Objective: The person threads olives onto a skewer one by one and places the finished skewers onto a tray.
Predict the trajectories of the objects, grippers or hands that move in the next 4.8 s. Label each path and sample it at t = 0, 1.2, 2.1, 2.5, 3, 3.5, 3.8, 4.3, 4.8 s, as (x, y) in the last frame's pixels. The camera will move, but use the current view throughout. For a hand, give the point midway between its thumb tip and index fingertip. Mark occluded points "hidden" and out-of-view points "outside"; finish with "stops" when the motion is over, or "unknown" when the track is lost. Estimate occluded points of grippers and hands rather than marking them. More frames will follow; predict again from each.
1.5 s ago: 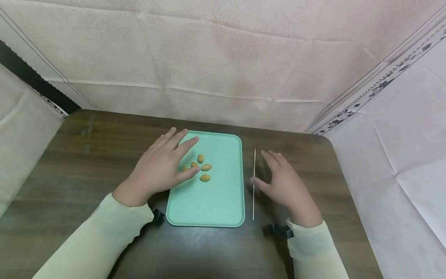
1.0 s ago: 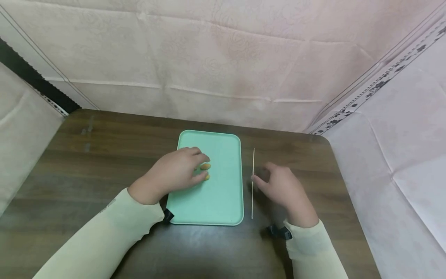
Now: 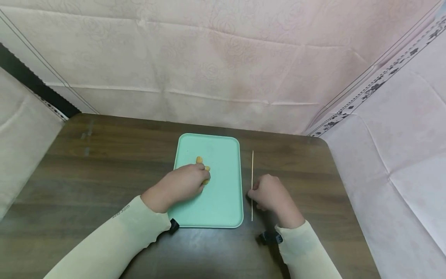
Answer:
wooden skewer: (252, 186) (234, 159) (214, 171) stops
yellow-green olive: (206, 181) (199, 156) (186, 148) (185, 147) (186, 148) (186, 148) (187, 148) stops
left hand: (201, 185) (199, 157) (186, 148) (185, 148) (185, 149) (185, 148) (186, 150) (187, 151) (189, 153)
right hand: (253, 196) (241, 172) (225, 183) (224, 183) stops

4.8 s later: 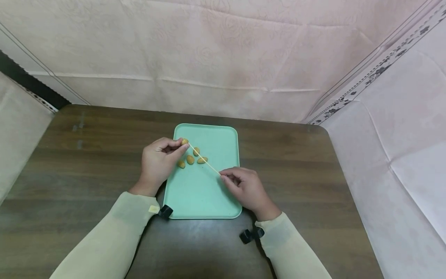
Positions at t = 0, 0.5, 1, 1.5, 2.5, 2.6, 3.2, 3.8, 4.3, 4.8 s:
wooden skewer: (210, 166) (211, 166) (213, 163) (214, 162) (214, 163) (215, 162) (222, 152) (223, 152) (219, 155) (215, 159)
yellow-green olive: (185, 142) (190, 145) (200, 151) (208, 156) (219, 167) (220, 166) (227, 160) (229, 158) (228, 161) (225, 165)
yellow-green olive: (190, 160) (190, 160) (190, 160) (190, 160) (190, 160) (190, 160) (190, 160) (190, 158) (186, 140) (183, 138)
left hand: (184, 145) (189, 148) (200, 157) (208, 161) (220, 170) (220, 170) (201, 157) (192, 159) (186, 139) (181, 136)
right hand: (218, 177) (217, 176) (219, 174) (220, 172) (221, 173) (222, 172) (229, 165) (230, 164) (229, 166) (227, 169)

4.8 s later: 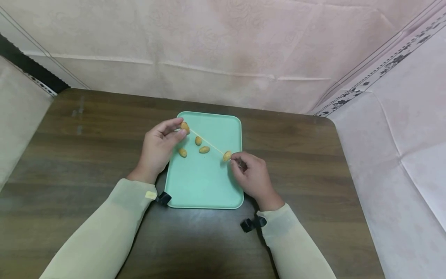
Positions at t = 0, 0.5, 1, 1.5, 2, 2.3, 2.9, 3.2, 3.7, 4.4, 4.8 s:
yellow-green olive: (185, 127) (185, 126) (184, 127) (184, 127) (185, 129) (187, 131) (194, 134) (201, 138) (209, 143) (216, 149) (218, 152)
left hand: (183, 125) (183, 126) (183, 127) (183, 127) (186, 130) (188, 132) (194, 135) (201, 140) (208, 146) (215, 152) (216, 154)

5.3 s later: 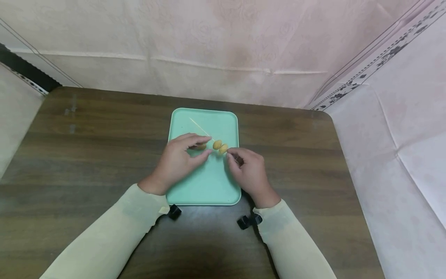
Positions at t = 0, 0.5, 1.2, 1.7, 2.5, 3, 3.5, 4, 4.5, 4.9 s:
wooden skewer: (215, 143) (223, 136) (219, 141) (218, 140) (214, 144) (214, 145) (214, 144) (212, 146) stops
yellow-green olive: (223, 150) (232, 143) (229, 147) (229, 147) (226, 150) (226, 150) (226, 150) (223, 152) (222, 153) (219, 153)
yellow-green olive: (217, 144) (226, 138) (223, 143) (223, 144) (219, 147) (219, 147) (219, 147) (216, 149) (215, 149) (212, 149)
yellow-green olive: (180, 151) (180, 151) (180, 142) (180, 125) (180, 123) (180, 123) (180, 123) (182, 126) (184, 127) (189, 130)
left hand: (209, 146) (183, 144) (181, 142) (182, 124) (180, 122) (180, 123) (181, 123) (182, 126) (183, 128) (189, 131)
right hand: (225, 154) (234, 149) (232, 153) (232, 154) (229, 156) (229, 156) (229, 156) (226, 157) (225, 158) (222, 158)

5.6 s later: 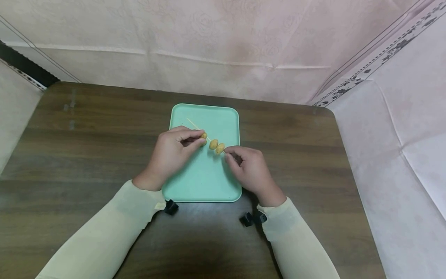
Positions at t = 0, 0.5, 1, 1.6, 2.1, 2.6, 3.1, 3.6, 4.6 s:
wooden skewer: (212, 143) (212, 143) (214, 142) (220, 137) (219, 138) (218, 140) (215, 144) stops
yellow-green olive: (220, 148) (220, 148) (222, 147) (229, 143) (229, 144) (227, 145) (225, 149) stops
yellow-green olive: (213, 144) (214, 144) (216, 144) (223, 140) (223, 141) (221, 142) (219, 146) stops
yellow-green olive: (203, 136) (207, 139) (210, 140) (217, 136) (217, 137) (215, 139) (212, 143) stops
yellow-green olive: (201, 143) (201, 143) (201, 143) (201, 143) (197, 135) (181, 120) stops
left hand: (204, 138) (207, 139) (208, 141) (203, 144) (198, 136) (181, 119) stops
right hand: (223, 154) (222, 154) (225, 152) (231, 149) (231, 150) (230, 151) (228, 154) stops

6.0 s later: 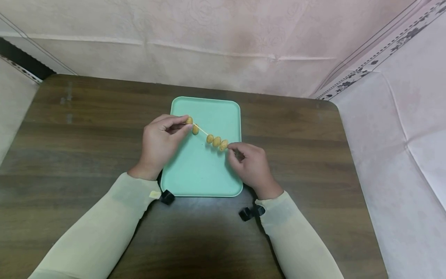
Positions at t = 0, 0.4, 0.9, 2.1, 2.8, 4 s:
wooden skewer: (213, 139) (213, 139) (213, 139) (212, 139) (220, 130) (217, 132)
yellow-green olive: (224, 145) (223, 145) (224, 145) (223, 145) (232, 139) (230, 139)
yellow-green olive: (217, 142) (216, 142) (217, 141) (217, 142) (226, 135) (224, 136)
yellow-green olive: (210, 139) (210, 138) (210, 138) (210, 139) (220, 130) (218, 132)
yellow-green olive: (189, 121) (193, 123) (197, 126) (204, 132) (214, 125) (211, 127)
yellow-green olive: (195, 129) (195, 129) (195, 129) (195, 129) (195, 129) (184, 119)
left hand: (189, 121) (192, 123) (196, 127) (203, 135) (196, 129) (183, 119)
right hand: (227, 150) (226, 150) (226, 150) (226, 150) (234, 144) (232, 146)

